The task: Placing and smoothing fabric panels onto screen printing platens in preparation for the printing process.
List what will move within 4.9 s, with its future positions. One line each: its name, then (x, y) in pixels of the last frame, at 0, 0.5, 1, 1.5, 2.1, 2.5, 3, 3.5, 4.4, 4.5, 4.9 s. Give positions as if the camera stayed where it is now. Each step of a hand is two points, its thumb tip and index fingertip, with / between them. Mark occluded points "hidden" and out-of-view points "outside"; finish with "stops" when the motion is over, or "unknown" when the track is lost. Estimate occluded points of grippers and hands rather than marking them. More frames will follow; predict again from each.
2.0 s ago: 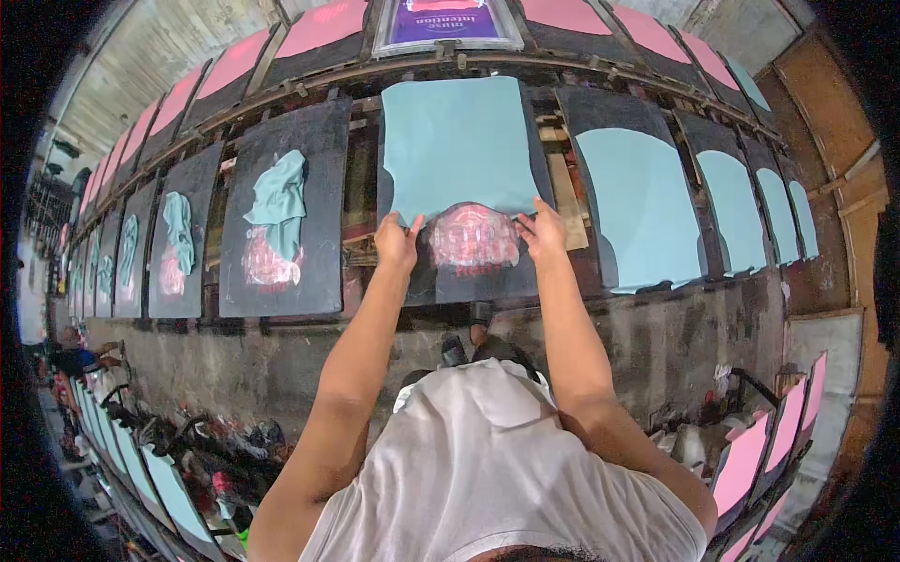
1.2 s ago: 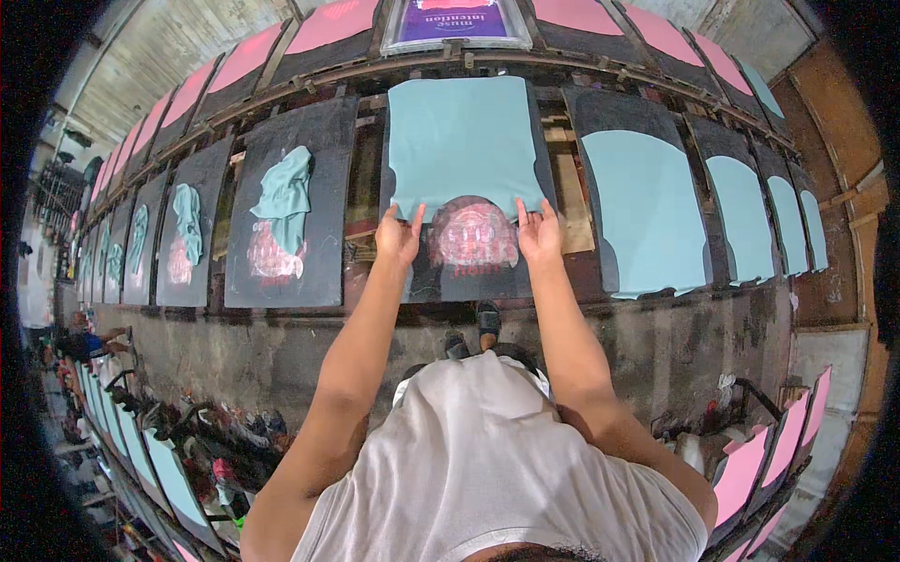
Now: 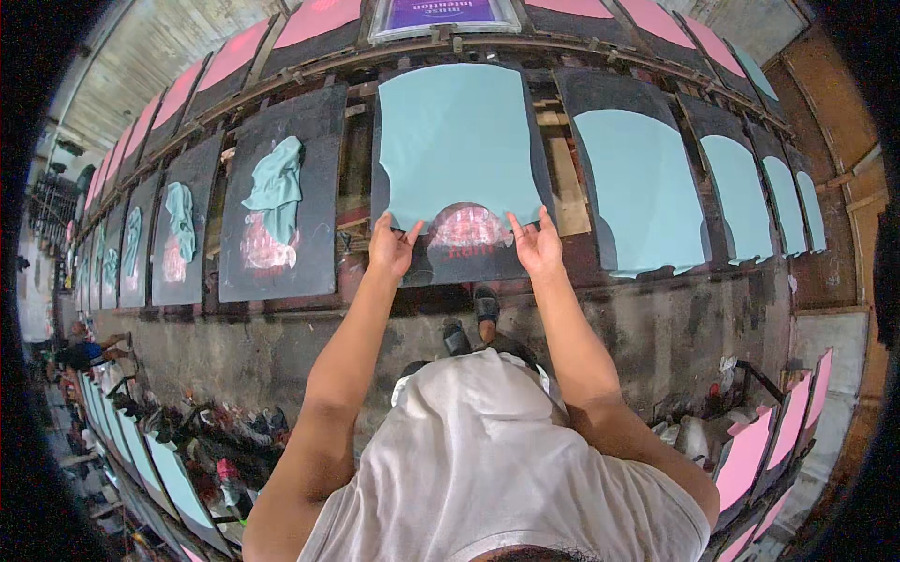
light teal fabric panel: (457, 140) (458, 162) (463, 204) (461, 222) (461, 231) (460, 233) (460, 224) stops
left hand: (389, 213)/(397, 208) (387, 248)/(396, 243) (393, 275)/(400, 271) (390, 291)/(402, 290) (390, 297)/(400, 295) (386, 298)/(396, 295) (387, 301)/(397, 299) (388, 299)/(398, 298) stops
right hand: (543, 210)/(535, 204) (551, 236)/(537, 230) (556, 268)/(543, 262) (554, 279)/(543, 274) (555, 288)/(543, 284) stops

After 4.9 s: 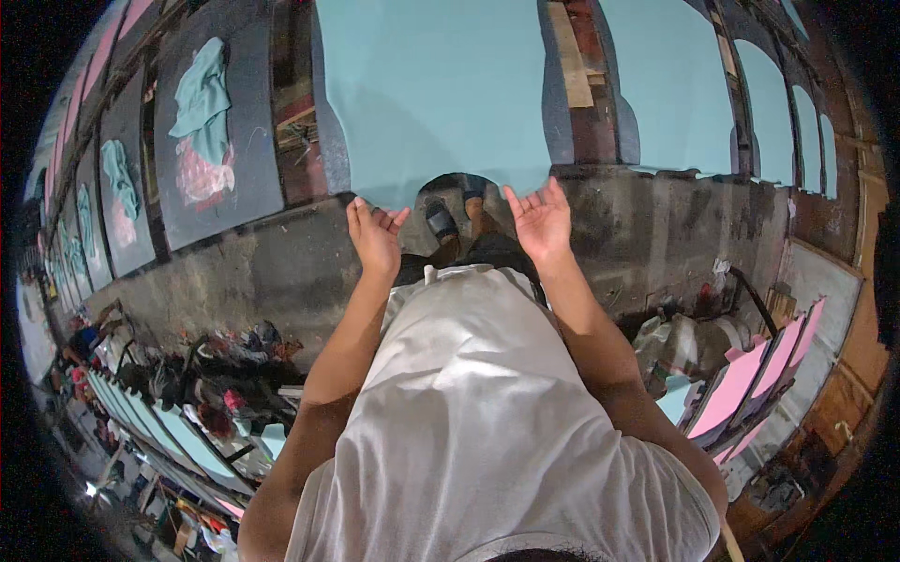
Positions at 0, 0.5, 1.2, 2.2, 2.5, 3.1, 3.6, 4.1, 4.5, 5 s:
light teal fabric panel: (436, 87) (446, 88) (446, 88) (431, 61) (426, 57) (434, 53) (435, 53) (434, 53) (420, 54) (420, 54)
left hand: (357, 200)/(371, 196) (357, 296)/(351, 283) (378, 211)/(365, 192) (337, 108)/(319, 116) (336, 107)/(324, 112) (347, 111)/(335, 109) (345, 111)/(330, 116) (328, 113)/(318, 127) (324, 132)/(310, 140) (177, 136)/(175, 151)
right hand: (557, 178)/(536, 173) (560, 258)/(555, 260) (562, 171)/(543, 158) (545, 59)/(562, 65) (533, 64)/(550, 71) (536, 64)/(548, 50) (537, 73)/(549, 70) (546, 89)/(554, 88) (578, 90)/(586, 88) (439, 59)/(445, 58)

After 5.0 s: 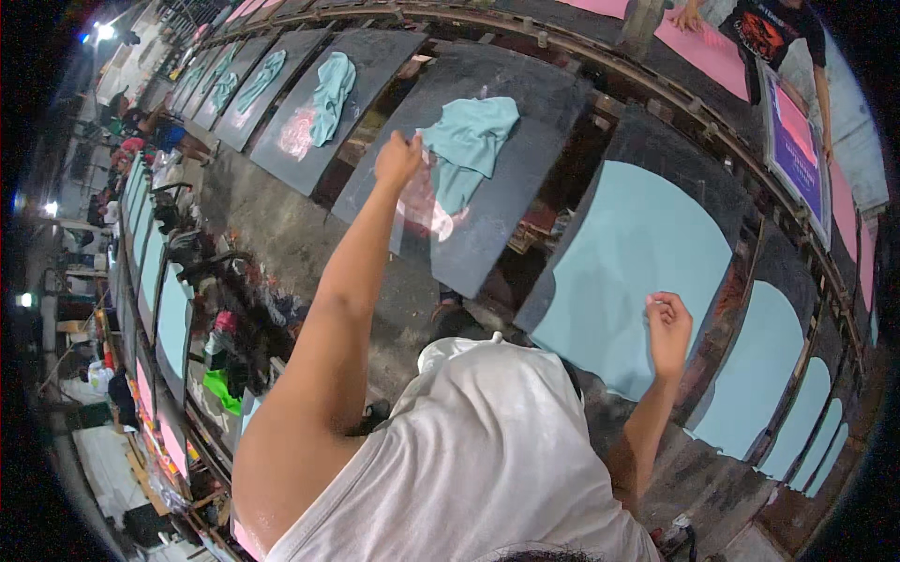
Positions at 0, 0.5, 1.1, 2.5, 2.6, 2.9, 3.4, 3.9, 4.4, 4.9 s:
light teal fabric panel: (467, 146) (467, 143) (454, 181) (450, 226) (449, 226) (453, 224) (397, 181) (473, 103) (476, 34) (492, 104)
left hand: (419, 136)/(403, 142) (428, 115)/(421, 129) (426, 231)/(432, 239) (377, 239)/(386, 242) (377, 241)/(384, 244) (370, 241)/(378, 244) (294, 154)/(307, 146) outside (382, 38)/(389, 37) (403, 132)/(415, 132)
right hand: (650, 301)/(652, 300) (476, 195)/(467, 208) (475, 226)/(473, 219) (475, 315)/(476, 308) (477, 316)/(479, 310) (481, 320)/(491, 318) (494, 275)/(494, 265) (576, 18)/(585, 22) (562, 71)/(562, 67) (532, 175)/(537, 175)

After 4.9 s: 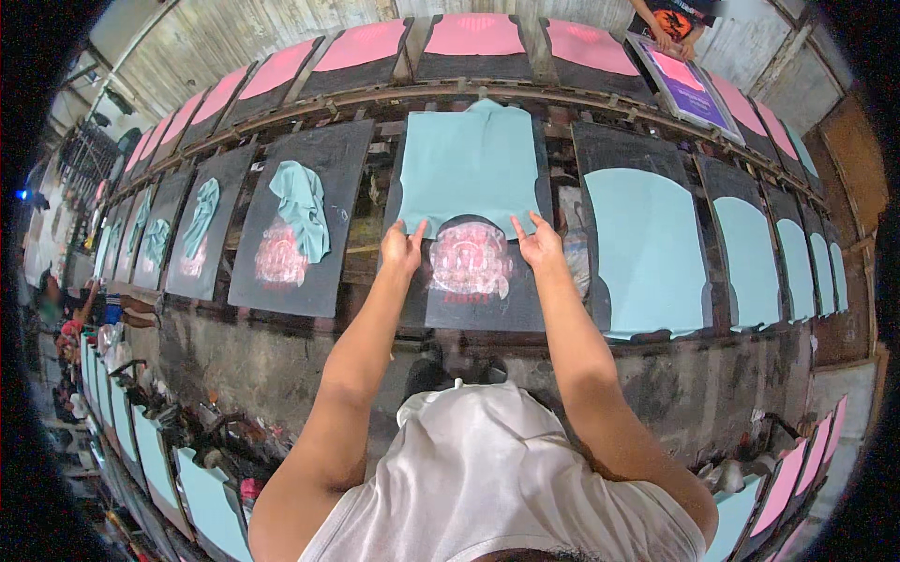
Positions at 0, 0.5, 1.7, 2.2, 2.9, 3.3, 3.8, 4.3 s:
light teal fabric panel: (468, 166) (471, 190) (469, 247) (469, 258) (467, 268) (466, 261) (466, 262) (474, 262)
left hand: (399, 220)/(407, 217) (393, 254)/(406, 252) (388, 314)/(397, 315) (388, 323)/(396, 327) (386, 330)/(395, 332) (386, 333)/(395, 335) stops
right hand: (534, 213)/(531, 213) (536, 261)/(529, 255) (540, 324)/(531, 318) (541, 337)/(532, 334) (544, 344)/(533, 340) stops

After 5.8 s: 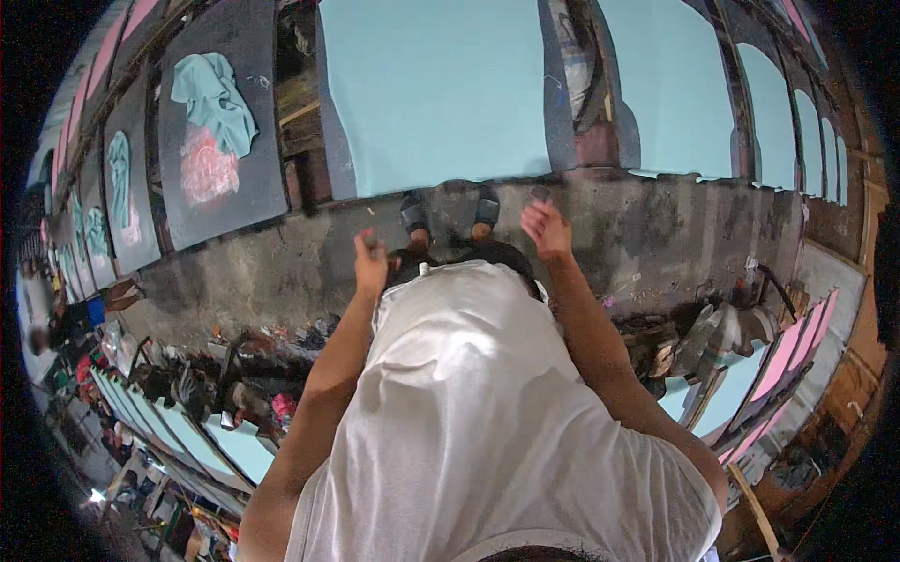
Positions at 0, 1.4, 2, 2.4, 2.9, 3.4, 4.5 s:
light teal fabric panel: (436, 93) (436, 93) (439, 77) (445, 79) (446, 74) stops
left hand: (376, 246)/(370, 236) (308, 22)/(308, 22) (348, 116)/(329, 129) (354, 132)/(345, 133) (356, 107)/(340, 106) (355, 102)/(342, 109) (339, 115)/(328, 131)
right hand: (551, 207)/(537, 207) (575, 25)/(573, 30) (563, 108)/(570, 111) (538, 108)/(555, 110) (541, 87)/(553, 91) (533, 79)/(547, 76) (552, 95)/(564, 102)

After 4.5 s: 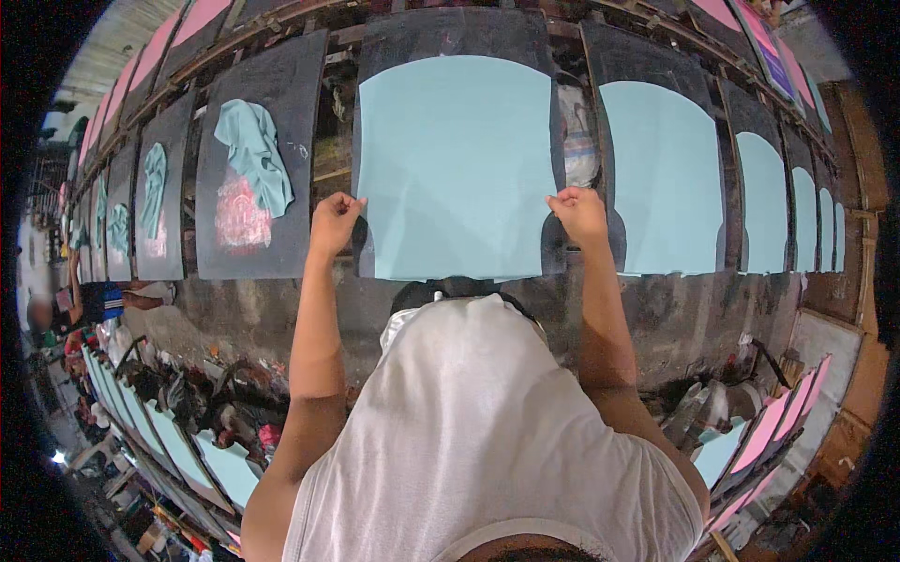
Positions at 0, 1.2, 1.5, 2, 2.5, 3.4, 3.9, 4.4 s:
light teal fabric panel: (457, 169) (453, 173) (439, 169) (420, 171) stops
light teal fabric panel: (253, 152) (253, 152) (253, 152) (253, 152) (253, 152) (219, 153) (237, 189) (239, 251)
left hand: (363, 201)/(352, 214) (258, 239)/(260, 243) (218, 230)/(220, 233) (243, 203)/(243, 203) (243, 174)/(240, 173) (231, 173)/(252, 178) (228, 183)/(241, 177) (244, 292)/(247, 281)
right hand: (551, 200)/(561, 206) (543, 225)/(551, 206) (537, 221)/(551, 221) (499, 210)/(507, 209) (570, 178)/(578, 180) (239, 192)/(242, 182) (264, 253)/(265, 245) (206, 225)/(215, 239)

